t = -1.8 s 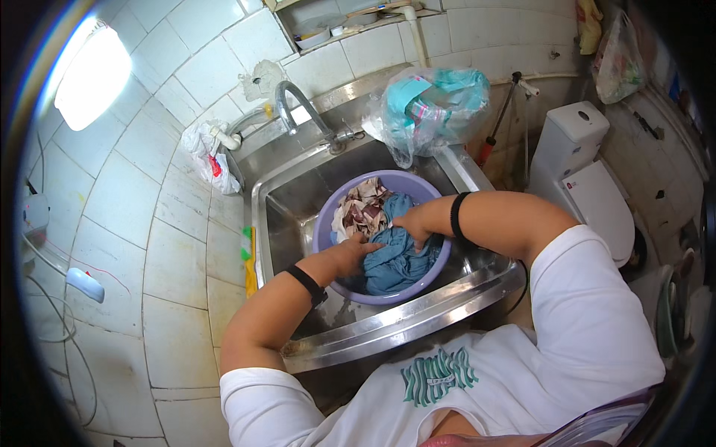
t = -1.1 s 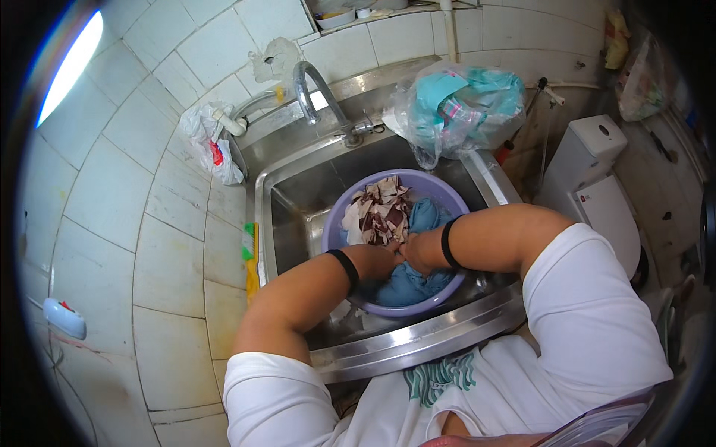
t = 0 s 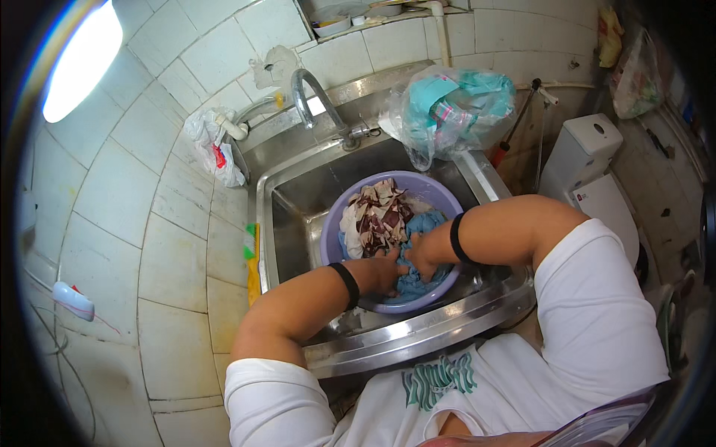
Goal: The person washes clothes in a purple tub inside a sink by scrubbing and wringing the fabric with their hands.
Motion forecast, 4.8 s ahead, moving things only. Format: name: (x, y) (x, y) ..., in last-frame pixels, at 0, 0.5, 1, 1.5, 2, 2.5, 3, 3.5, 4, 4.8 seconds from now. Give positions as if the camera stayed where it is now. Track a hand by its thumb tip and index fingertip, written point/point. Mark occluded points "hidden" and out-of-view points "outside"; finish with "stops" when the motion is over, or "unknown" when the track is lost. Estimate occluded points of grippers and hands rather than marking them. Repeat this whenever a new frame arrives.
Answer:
cream and maroon patterned cloth: (377, 216) (377, 216) (368, 208) (395, 231) (387, 223) (387, 236) (392, 236) (389, 232) (385, 226) (390, 224)
left hand: (393, 295)/(408, 269) (397, 274)/(401, 271) (383, 243)/(381, 237) (399, 258)/(396, 221) (393, 252)/(393, 233) (369, 253)/(376, 238) (390, 264)/(385, 238) (386, 254)/(383, 233) (374, 232)/(372, 228) (389, 235)/(373, 207)
right hand: (428, 281)/(412, 254) (432, 262)/(429, 256) (375, 214)/(373, 187) (416, 251)/(407, 237) (399, 240)/(385, 209) (408, 229)/(402, 224) (419, 256)/(393, 216) (415, 244)/(407, 237) (400, 223)/(398, 220) (402, 244)/(398, 214)

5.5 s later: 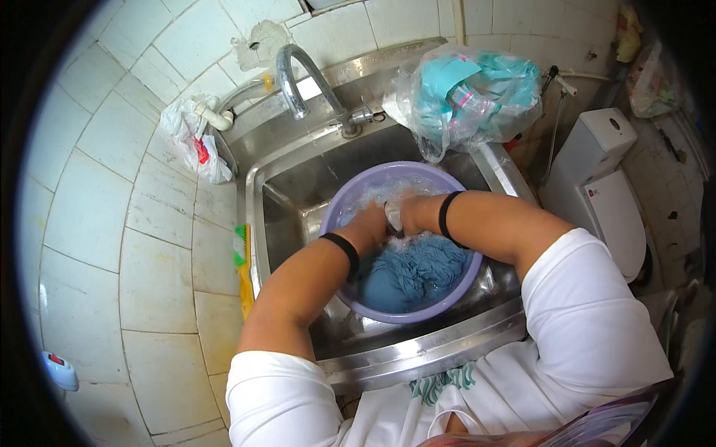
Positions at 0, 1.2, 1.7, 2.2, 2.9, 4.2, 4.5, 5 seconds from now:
teal blue garment: (412, 273) (421, 238) (422, 248) (432, 260) (428, 272) (402, 244) (421, 249) (424, 274)
cream and maroon patterned cloth: (393, 220) hidden hidden (396, 381) stops
left hand: (389, 235)/(390, 218) (399, 235)/(395, 225) (365, 200)/(384, 184) (382, 202)/(411, 197) (374, 204)/(405, 198) (280, 217)/(295, 197) (365, 196)/(370, 184) (385, 206)/(406, 203)
right hand: (409, 234)/(409, 225) (402, 189)/(412, 185) (401, 182)/(405, 180) (392, 205)/(401, 208) (385, 219)/(394, 220) (418, 230)/(413, 216) (404, 203)/(393, 186) (386, 244)/(389, 228)

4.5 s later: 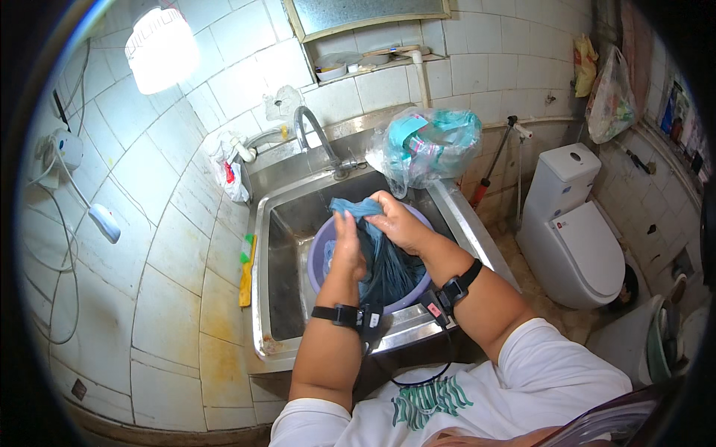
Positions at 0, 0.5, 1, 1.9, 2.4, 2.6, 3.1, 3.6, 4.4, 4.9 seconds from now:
teal blue garment: (383, 255) (385, 275) (382, 284) (387, 270) (392, 270) (394, 279) (400, 272) (397, 268) (396, 272) (383, 264)
left hand: (342, 214)/(348, 211) (357, 224)/(373, 222) (347, 225)/(364, 224) (350, 221)/(365, 221) (360, 217)/(378, 218) (359, 221)/(377, 220) (366, 218)/(389, 223) (371, 219)/(391, 222) (364, 216)/(384, 219) (356, 219)/(351, 217)
right hand: (367, 216)/(361, 205) (354, 244)/(357, 234) (347, 245)/(352, 234) (355, 222)/(363, 222) (361, 214)/(374, 219) (359, 224)/(367, 226) (364, 217)/(375, 223) (367, 211)/(380, 220) (365, 214)/(373, 219) (369, 215)/(366, 222)

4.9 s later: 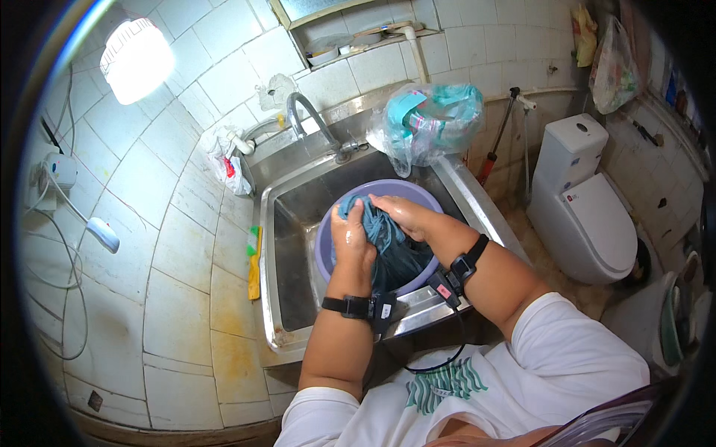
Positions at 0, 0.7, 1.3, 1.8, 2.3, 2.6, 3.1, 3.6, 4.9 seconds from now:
teal blue garment: (390, 246) (395, 250) (398, 263) (397, 252) (392, 241) (371, 236) (380, 229) (395, 236) (400, 262)
left hand: (359, 202)/(354, 200) (357, 199)/(372, 195) (352, 204)/(372, 201) (361, 199)/(379, 199) (359, 194)/(373, 192) (318, 198)/(325, 188) (333, 201)/(336, 189) (359, 199)/(376, 203) (365, 204)/(386, 204)
right hand: (373, 197)/(371, 205) (363, 205)/(371, 197) (360, 209)/(371, 213) (368, 197)/(377, 201) (375, 185)/(372, 196) (372, 243)/(367, 234) (381, 186)/(371, 180) (378, 192)/(370, 188) (366, 218)/(369, 211)

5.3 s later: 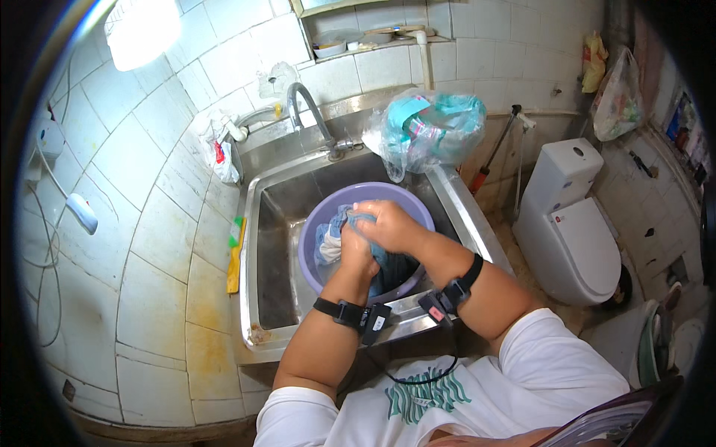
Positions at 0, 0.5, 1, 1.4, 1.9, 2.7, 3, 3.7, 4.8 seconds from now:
teal blue garment: (388, 263) (374, 228) (379, 238) (365, 212) (380, 224) (377, 223) (377, 227) (370, 243) (378, 253)
left hand: (361, 207)/(374, 209) (337, 198)/(342, 191) (359, 202)/(366, 195) (331, 128)/(342, 124) (343, 206)/(337, 198) (351, 209)/(348, 202) (343, 210)/(347, 195) (364, 281)/(384, 269) (333, 211)/(351, 212)
right hand: (358, 220)/(364, 216) (388, 179)/(382, 182) (377, 200)/(370, 186) (363, 245)/(359, 231) (390, 177)/(385, 172) (378, 197)/(379, 186) (382, 193)/(380, 185) (391, 185)/(386, 184) (347, 230)/(344, 223)

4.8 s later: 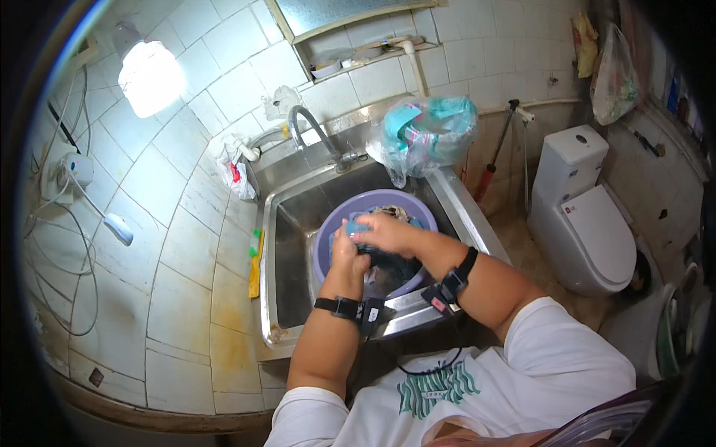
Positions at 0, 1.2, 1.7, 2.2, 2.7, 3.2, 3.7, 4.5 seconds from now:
teal blue garment: (383, 257) (393, 247) (391, 244) (370, 236) (367, 234) (386, 245) (390, 243) (383, 250)
left hand: (340, 221)/(356, 221) (370, 214)/(389, 213) (366, 211)/(387, 214) (321, 207)/(338, 199) (343, 209)/(341, 208) (360, 214)/(377, 213) (367, 210)/(383, 211) (362, 217)/(379, 215)
right hand: (351, 237)/(349, 232) (367, 211)/(378, 214) (372, 205)/(386, 212) (365, 235)/(361, 229) (357, 231)/(357, 215) (368, 210)/(376, 207) (371, 201)/(380, 206) (361, 212)/(373, 214)

